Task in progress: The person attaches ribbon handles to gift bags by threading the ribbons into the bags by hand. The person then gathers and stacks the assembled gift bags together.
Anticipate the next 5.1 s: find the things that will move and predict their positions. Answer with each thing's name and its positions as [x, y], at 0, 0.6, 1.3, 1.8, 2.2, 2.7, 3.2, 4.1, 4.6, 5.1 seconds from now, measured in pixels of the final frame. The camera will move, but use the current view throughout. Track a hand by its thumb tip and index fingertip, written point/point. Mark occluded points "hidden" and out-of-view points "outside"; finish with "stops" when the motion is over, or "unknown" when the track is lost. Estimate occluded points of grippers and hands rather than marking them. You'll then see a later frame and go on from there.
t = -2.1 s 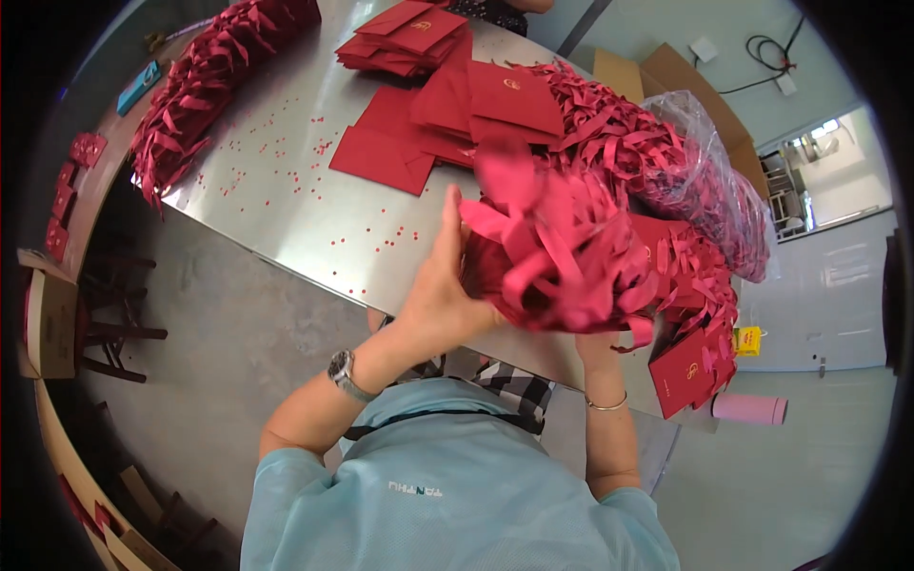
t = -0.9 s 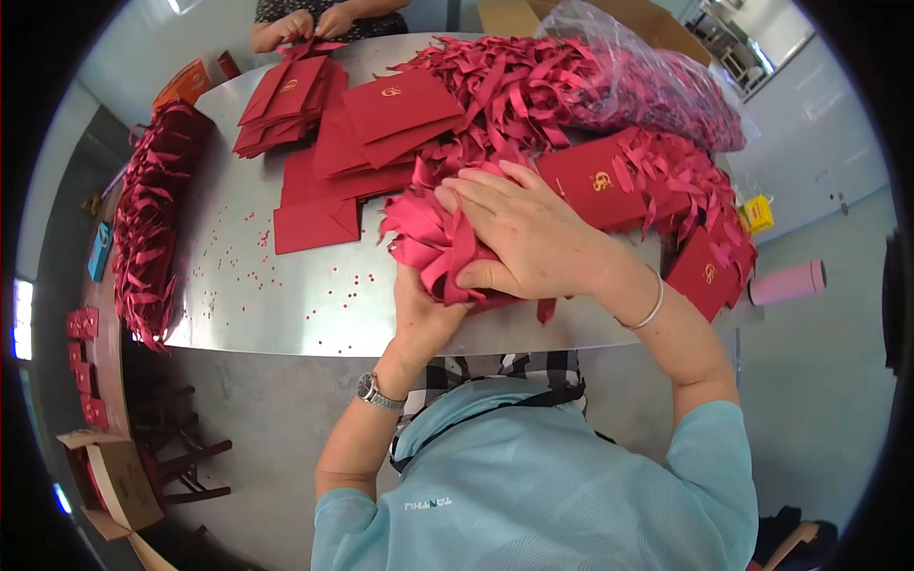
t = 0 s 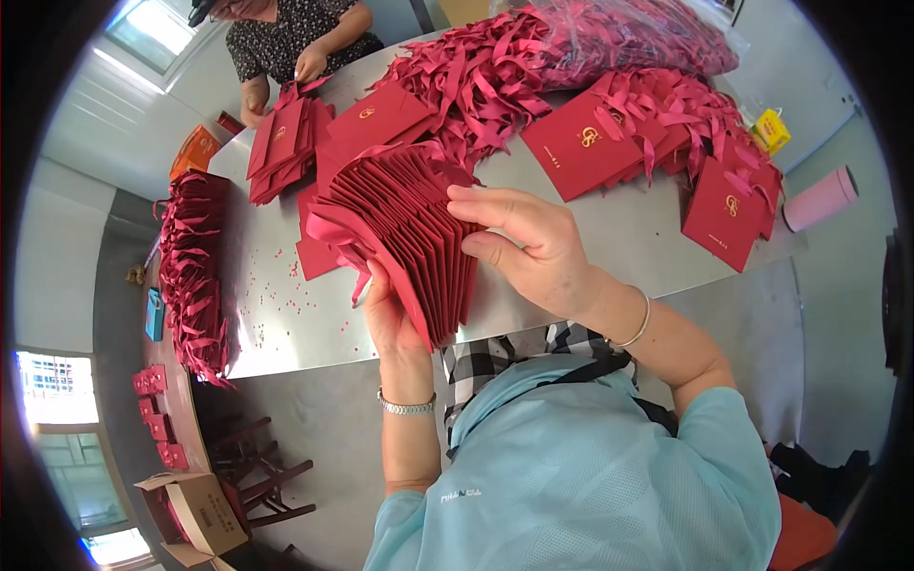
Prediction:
stack of red gift bags with ribbon handles: [404, 243] [333, 284] [248, 414] [189, 358] [292, 313] [524, 233] [712, 294] [745, 339] [670, 340] [434, 361]
left hand: [364, 260]/[392, 230] [299, 317]/[315, 289] [244, 438]/[242, 418] [201, 380]/[190, 362] [329, 195]/[321, 172] [473, 205]/[454, 174] [665, 263]/[645, 247] [732, 324]/[710, 308] [651, 366]/[629, 327] [392, 385]/[374, 349]
right hand: [469, 249]/[453, 208] [455, 305]/[440, 225] [484, 236]/[471, 233] [526, 236]/[514, 231] [498, 268]/[492, 261] [532, 329]/[562, 245] [709, 357]/[720, 324] [743, 370]/[740, 355] [685, 374]/[693, 335] [528, 384]/[532, 304]

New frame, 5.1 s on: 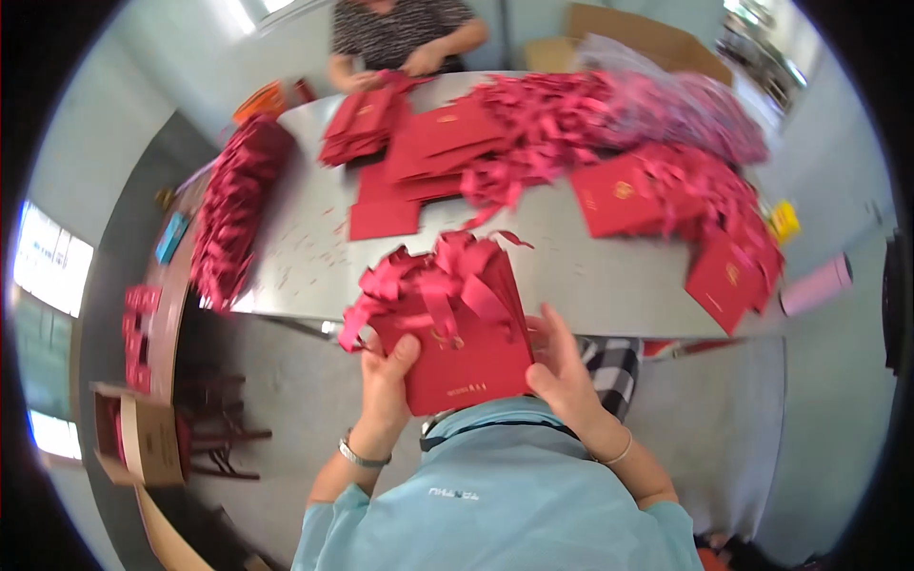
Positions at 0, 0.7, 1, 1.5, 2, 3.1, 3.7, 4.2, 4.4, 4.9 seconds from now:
stack of red gift bags with ribbon handles: [450, 328] [286, 268] [287, 267] [282, 267] [283, 271] [293, 232] stops
left hand: [409, 336]/[399, 305] [264, 268]/[272, 274] [262, 265]/[264, 279] [252, 265]/[256, 279] [258, 265]/[261, 275] [261, 227]/[257, 244] [252, 227]/[247, 244] [329, 253]/[308, 231] [492, 277]/[493, 244] [680, 267]/[673, 251]
right hand: [525, 369]/[543, 309] [526, 344]/[519, 330] [530, 349]/[522, 332] [544, 342]/[537, 325] [525, 351]/[516, 337] [487, 360]/[476, 347] [484, 365]/[474, 352] [591, 322]/[589, 303] [696, 316]/[705, 302] [724, 304]/[746, 297]

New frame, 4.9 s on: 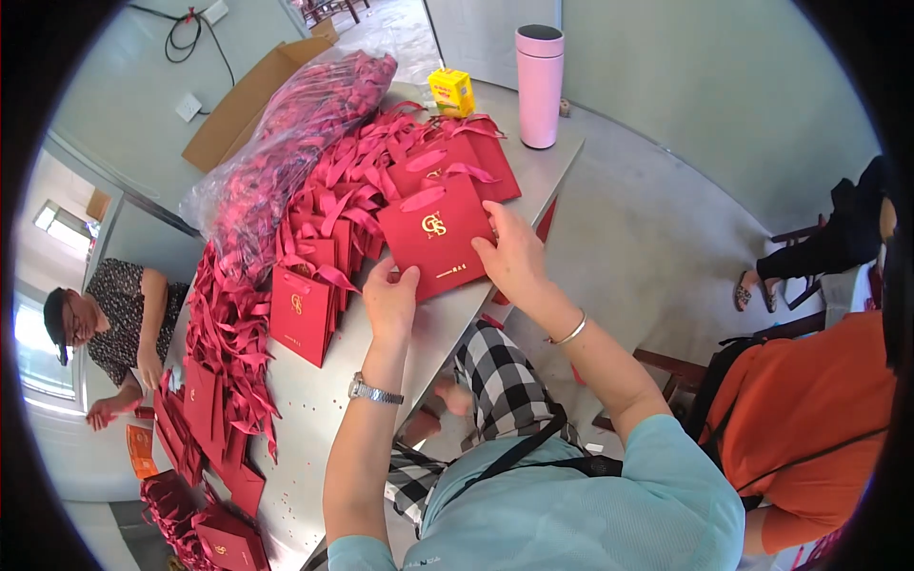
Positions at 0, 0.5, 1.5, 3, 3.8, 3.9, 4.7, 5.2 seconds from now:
stack of red gift bags with gold logos: [440, 228] [444, 184] [437, 138] [338, 401] [283, 425] [263, 447] [252, 458] [210, 423]
small orange object: hidden hidden [437, 230] [464, 135] [447, 170] stops
left hand: [409, 266]/[396, 257] [421, 213]/[404, 207] [346, 159]/[372, 154] [333, 423]/[315, 411] [283, 430]/[285, 407] [284, 435]/[287, 412] [272, 445]/[284, 411] [220, 421]/[226, 389]
right hand: [477, 238]/[489, 201] [482, 138]/[498, 143] [451, 113]/[452, 90] [462, 149]/[464, 146] [323, 419]/[297, 408] [316, 439]/[288, 423] [318, 472]/[278, 444] [334, 345]/[348, 304]

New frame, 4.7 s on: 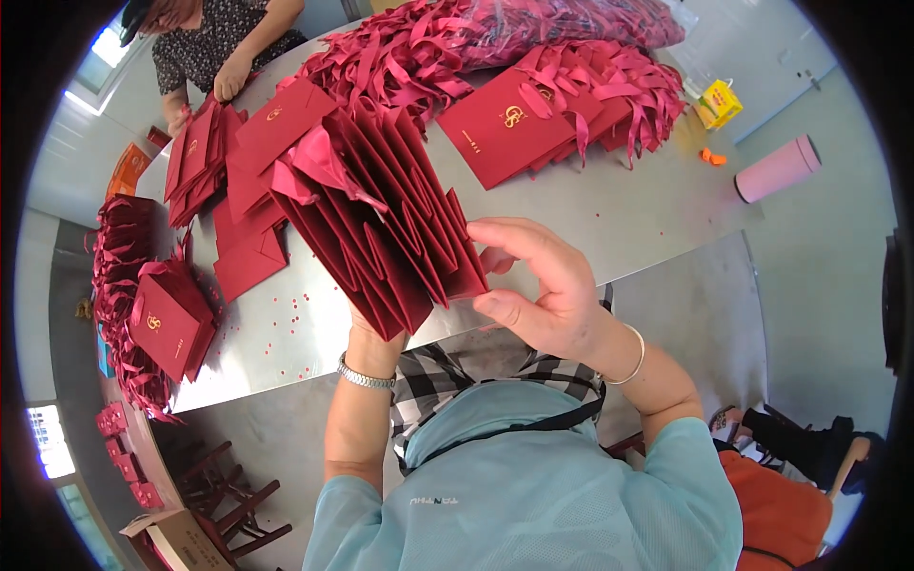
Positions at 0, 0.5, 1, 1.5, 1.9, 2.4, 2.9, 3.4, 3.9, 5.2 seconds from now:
stack of red gift bags with gold logos: [378, 221] [300, 150] [293, 164] [308, 162] [323, 161] [388, 155] [385, 184] [394, 166] [429, 189] [392, 176]
small batch of red gift bags: [504, 126] [504, 126] [505, 126] [509, 116] [513, 117] [517, 142] [487, 167] [494, 169] [510, 142] [489, 151]
left hand: [357, 229]/[396, 204] [306, 159]/[349, 131] [307, 165]/[349, 134] [306, 168]/[352, 137] [310, 166]/[356, 140] [347, 167]/[380, 136] [353, 171]/[393, 144] [356, 173]/[392, 146] [379, 174]/[410, 151] [345, 169]/[370, 146]
right hand: [477, 301]/[472, 230] [529, 184]/[557, 163] [545, 141]/[573, 137] [548, 130]/[588, 127] [539, 125]/[613, 133] [548, 126]/[559, 124] [487, 106]/[491, 120] [506, 101]/[533, 119] [508, 76]/[523, 101] [473, 94]/[518, 131]

